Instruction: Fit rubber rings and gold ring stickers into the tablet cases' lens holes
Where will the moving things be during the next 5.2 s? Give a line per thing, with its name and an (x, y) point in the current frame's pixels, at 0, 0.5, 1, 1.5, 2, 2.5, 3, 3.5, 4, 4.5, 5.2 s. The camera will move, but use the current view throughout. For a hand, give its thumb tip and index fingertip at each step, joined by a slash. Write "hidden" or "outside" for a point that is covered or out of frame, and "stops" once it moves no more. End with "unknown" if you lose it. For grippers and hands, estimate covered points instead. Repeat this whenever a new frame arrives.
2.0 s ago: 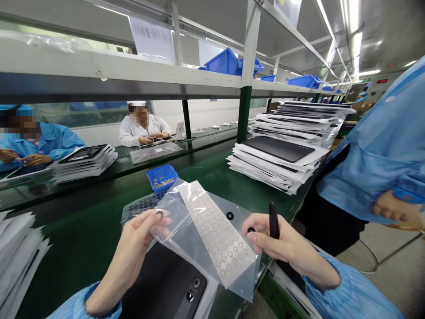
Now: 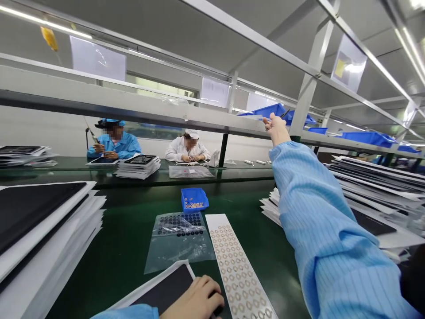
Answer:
black tweezers: (284, 115) (279, 151) (272, 198) (257, 255) (240, 247) (230, 249) (185, 230) (186, 226) stops
black tablet case on white sleeve: (163, 295) (163, 295) (163, 295) (163, 295) outside outside outside stops
left hand: outside/(222, 310) outside/(223, 310) (216, 317)/(224, 318) (217, 303)/(224, 299) (211, 274)/(217, 264) (183, 285)/(191, 275) (179, 248)/(178, 244) (179, 249)/(178, 245) (169, 232)/(165, 229) (168, 224)/(170, 229) (172, 225)/(174, 229)

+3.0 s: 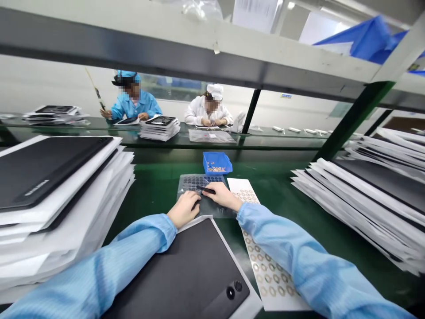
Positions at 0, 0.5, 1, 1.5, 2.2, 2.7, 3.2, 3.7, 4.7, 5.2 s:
black tweezers: (209, 191) (209, 187) (208, 185) (211, 183) (209, 185) (206, 188) (207, 188) (209, 185) (219, 186) (252, 266)
black tablet case on white sleeve: (183, 276) (183, 276) (183, 276) (183, 276) (183, 276) (183, 276) (183, 276) (183, 276) (183, 276) (174, 283)
black rubber ring: hidden hidden hidden hidden hidden hidden hidden hidden (213, 197) (240, 282)
left hand: (203, 204)/(202, 201) (203, 205)/(202, 202) (193, 190)/(189, 187) (193, 183)/(194, 187) (196, 184)/(198, 188) (195, 185)/(197, 188) (196, 186)/(198, 189) (197, 187)/(198, 189) (186, 181)/(181, 177) (221, 289)/(229, 292)
right hand: (203, 193)/(204, 196) (202, 188)/(204, 192) (204, 188)/(204, 188) (203, 184)/(208, 189) (200, 184)/(205, 190) (197, 189)/(203, 195) (200, 188)/(205, 194) (201, 190)/(201, 194) (212, 196)/(216, 200) (239, 280)/(243, 288)

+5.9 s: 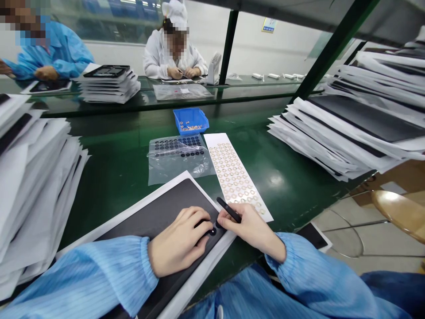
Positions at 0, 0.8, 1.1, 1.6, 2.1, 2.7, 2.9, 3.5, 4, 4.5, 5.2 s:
black tweezers: (230, 211) (229, 213) (242, 216) (250, 219) (248, 221) (248, 220) (248, 219) (248, 219) (248, 219) (249, 220) (259, 211)
left hand: (204, 233)/(214, 232) (205, 233)/(214, 231) (202, 234)/(218, 225) (199, 235)/(219, 231) (202, 233)/(217, 225) stops
right hand: (219, 220)/(220, 225) (220, 222)/(223, 229) (230, 213)/(227, 225) (226, 213)/(228, 218) (224, 220)/(230, 224) (226, 220)/(229, 225) (226, 219)/(229, 225) (226, 219)/(229, 225) (224, 218)/(229, 226) (225, 218)/(229, 228) (237, 205)/(237, 216)

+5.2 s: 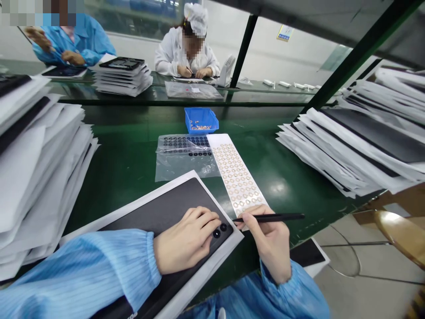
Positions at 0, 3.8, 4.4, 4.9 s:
black tweezers: (268, 218) hidden outside outside
small stack of sleeved black tablet cases: (373, 138) (373, 138) (373, 138) (387, 133)
left hand: (208, 233)/(222, 226) (255, 237)/(262, 239) (263, 210)/(245, 215) (259, 211)/(245, 216)
right hand: (246, 209)/(244, 220) outside (414, 166)/(403, 170) outside

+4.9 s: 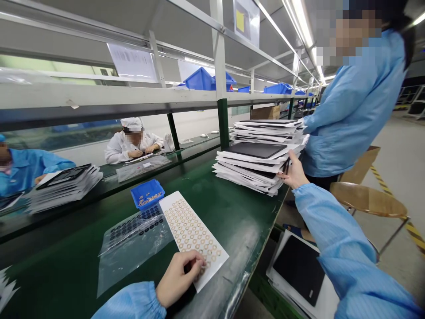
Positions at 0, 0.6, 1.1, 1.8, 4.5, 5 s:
small stack of sleeved black tablet cases: (256, 153) (254, 157) (254, 158) (254, 156) outside outside
left hand: (205, 260)/(203, 274) (205, 262)/(205, 275) (205, 260)/(204, 274) (205, 264)/(205, 275) (96, 267)/(118, 251) outside/(132, 301)
right hand: (281, 149)/(279, 159) (273, 163)/(281, 171) (272, 169)/(272, 178) (272, 157)/(279, 162) outside unknown

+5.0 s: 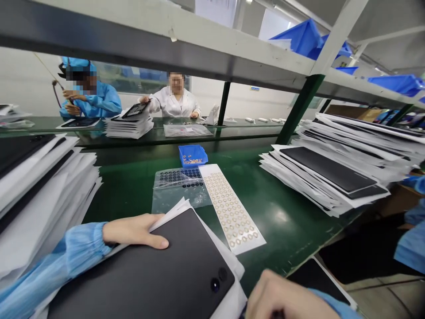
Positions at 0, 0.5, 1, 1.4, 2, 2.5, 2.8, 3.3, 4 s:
black tweezers: hidden (270, 236) (234, 170) (226, 168) (227, 169) (246, 239) (252, 246) stops
left hand: (171, 246)/(179, 233) (173, 240)/(174, 220) (200, 262)/(209, 234) (199, 263)/(209, 235) (200, 261)/(209, 234) (200, 264)/(211, 251) (203, 283)/(224, 279) (207, 282)/(225, 278) (208, 283)/(225, 279)

